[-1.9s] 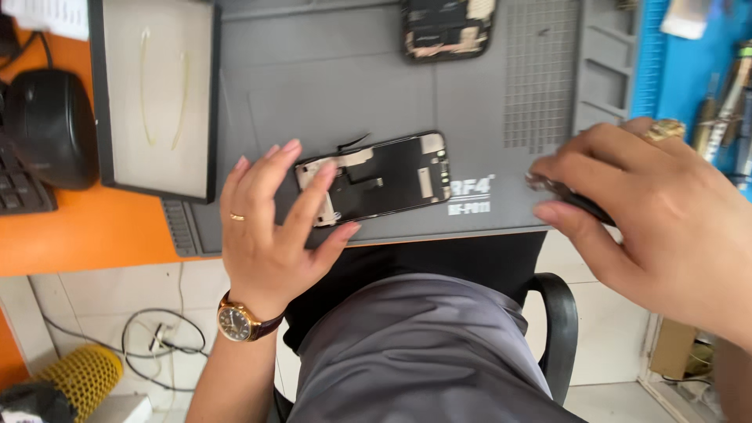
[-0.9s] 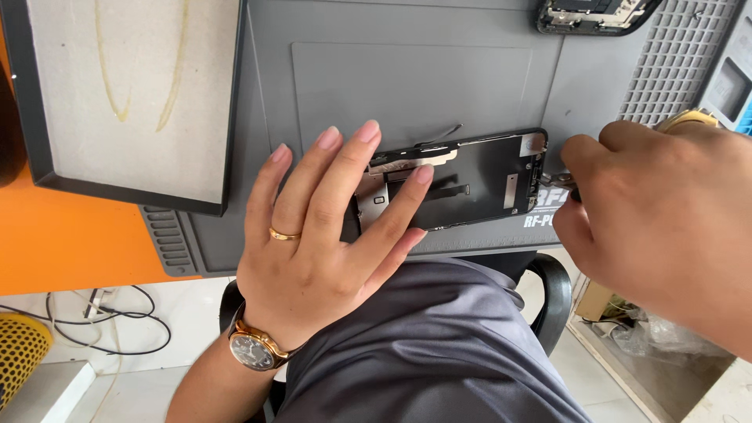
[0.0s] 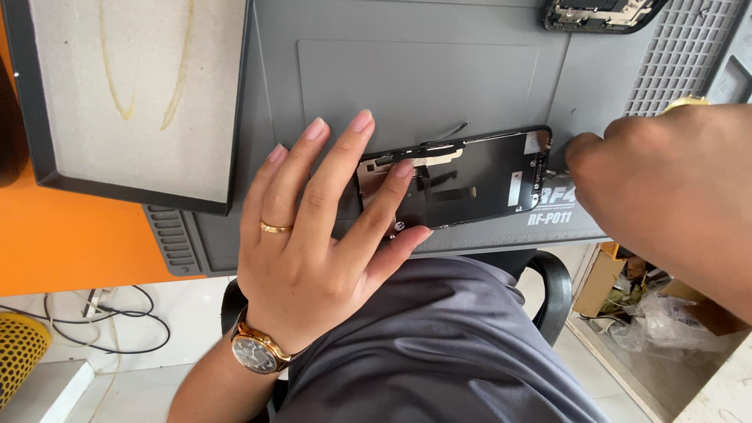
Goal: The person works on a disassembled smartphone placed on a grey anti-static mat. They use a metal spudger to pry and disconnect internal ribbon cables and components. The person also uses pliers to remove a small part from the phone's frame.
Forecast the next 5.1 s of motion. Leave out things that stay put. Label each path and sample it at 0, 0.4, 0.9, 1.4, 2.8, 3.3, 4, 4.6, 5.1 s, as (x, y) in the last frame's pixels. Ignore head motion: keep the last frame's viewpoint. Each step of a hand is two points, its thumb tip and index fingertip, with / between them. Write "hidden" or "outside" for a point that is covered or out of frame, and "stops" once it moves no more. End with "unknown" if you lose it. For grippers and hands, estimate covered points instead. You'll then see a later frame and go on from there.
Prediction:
black phone screen assembly: (454, 183) (455, 183) (455, 179) (456, 185) (462, 185) (461, 194) (428, 234) (495, 257) (468, 251)
black-handled cutting pliers: (564, 176) (562, 172) (572, 175) (649, 191) (656, 178) (658, 168) stops
dark precision screwdriver: hidden hidden hidden hidden hidden outside outside (684, 275) (677, 317)
black ribbon cable: (437, 142) (437, 142) (437, 142) (437, 142) (437, 142) (437, 142) (431, 251) (486, 281) (471, 276)
left hand: (429, 226)/(408, 166) (429, 222)/(410, 164) (429, 226)/(411, 163) (435, 234)/(412, 170) (393, 237)/(367, 172) (397, 240)/(370, 188) (397, 270)/(390, 233) (406, 260)/(441, 263) (409, 268)/(444, 252)
right hand: (652, 181)/(636, 187) (600, 129)/(642, 165) (673, 179)/(648, 194) (646, 197)/(648, 176) (707, 216)/(715, 174) outside outside (645, 241)/(655, 241) (674, 310)/(605, 247)

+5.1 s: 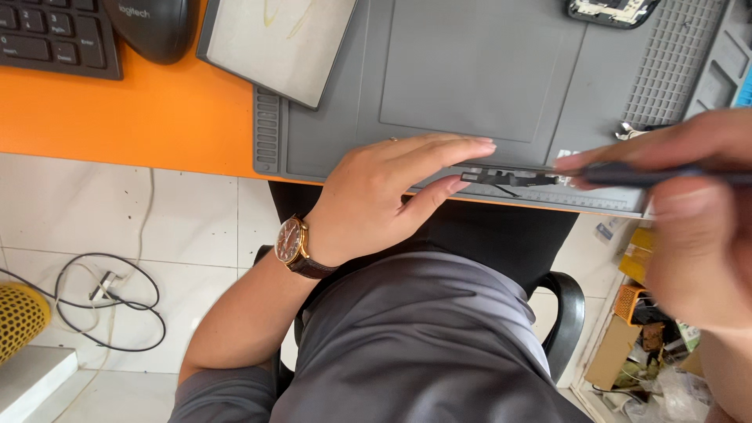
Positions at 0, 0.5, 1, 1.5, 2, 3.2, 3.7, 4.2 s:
black phone screen assembly: (499, 177) (487, 186) (505, 168) (488, 147) (483, 159) (495, 154) (498, 149) (483, 138)
dark precision screwdriver: (664, 176) (585, 184) (581, 176) (579, 171) (517, 159) hidden hidden hidden
black ribbon cable: (503, 187) (495, 191) (491, 188) (478, 105) (469, 101) (483, 107) (479, 100) (462, 83)
left hand: (454, 174)/(486, 150) (448, 175)/(483, 161) (445, 169)/(462, 147) (436, 118)/(457, 116) (434, 111)/(467, 95) (443, 129)/(464, 109) (443, 122)/(478, 96) (411, 103)/(477, 86)
right hand: (663, 181)/(611, 162) (562, 190)/(549, 168) (687, 232)/(663, 171) (592, 164)/(551, 149) (562, 144)/(494, 116) unknown

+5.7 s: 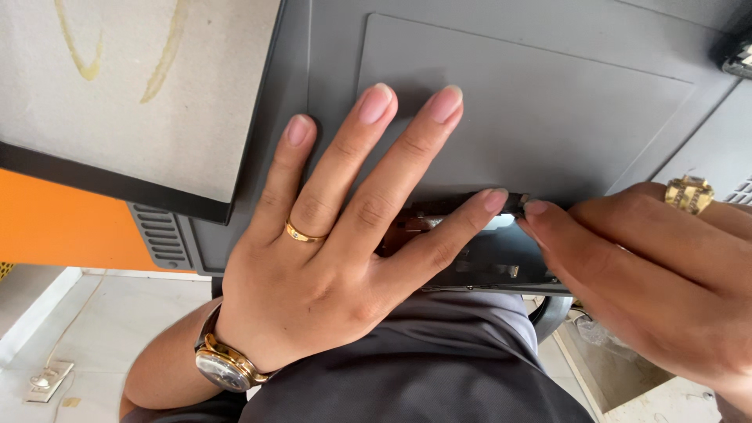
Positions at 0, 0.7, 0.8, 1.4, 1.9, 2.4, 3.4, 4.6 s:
black phone screen assembly: (488, 249) (489, 249) (490, 250) (496, 248) (512, 247) (484, 249) (481, 249) (501, 253)
thin metal prying blade: (521, 216) (524, 212) (525, 213) (533, 213) (513, 242) (467, 216) (463, 214) hidden
black ribbon cable: (470, 203) (474, 204) (475, 205) (481, 201) (486, 211) (462, 200) (469, 195) (470, 209)
left hand: (468, 206)/(510, 179) (460, 207)/(512, 180) (461, 205)/(514, 179) (453, 213)/(516, 179) (418, 257)/(419, 240) (412, 229)/(435, 190) (414, 241)/(430, 197) (388, 201)/(398, 223)
right hand: (547, 216)/(541, 212) (551, 212)/(550, 213) (553, 211)/(550, 215) (570, 212)/(563, 214) (582, 272)/(577, 241) (490, 213)/(499, 218) (491, 229)/(492, 217) (616, 306)/(631, 307)

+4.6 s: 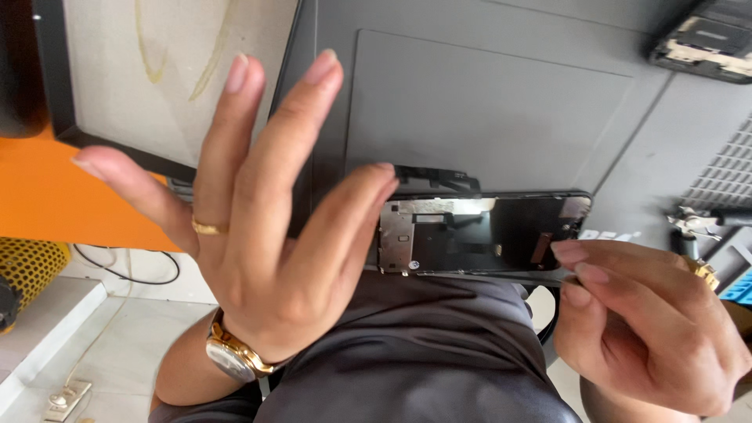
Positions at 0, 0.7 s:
black ribbon cable: (437, 179) (496, 211)
left hand: (370, 169)/(383, 195) (432, 208)/(416, 236)
right hand: (584, 279)/(597, 278) (508, 262)/(509, 264)

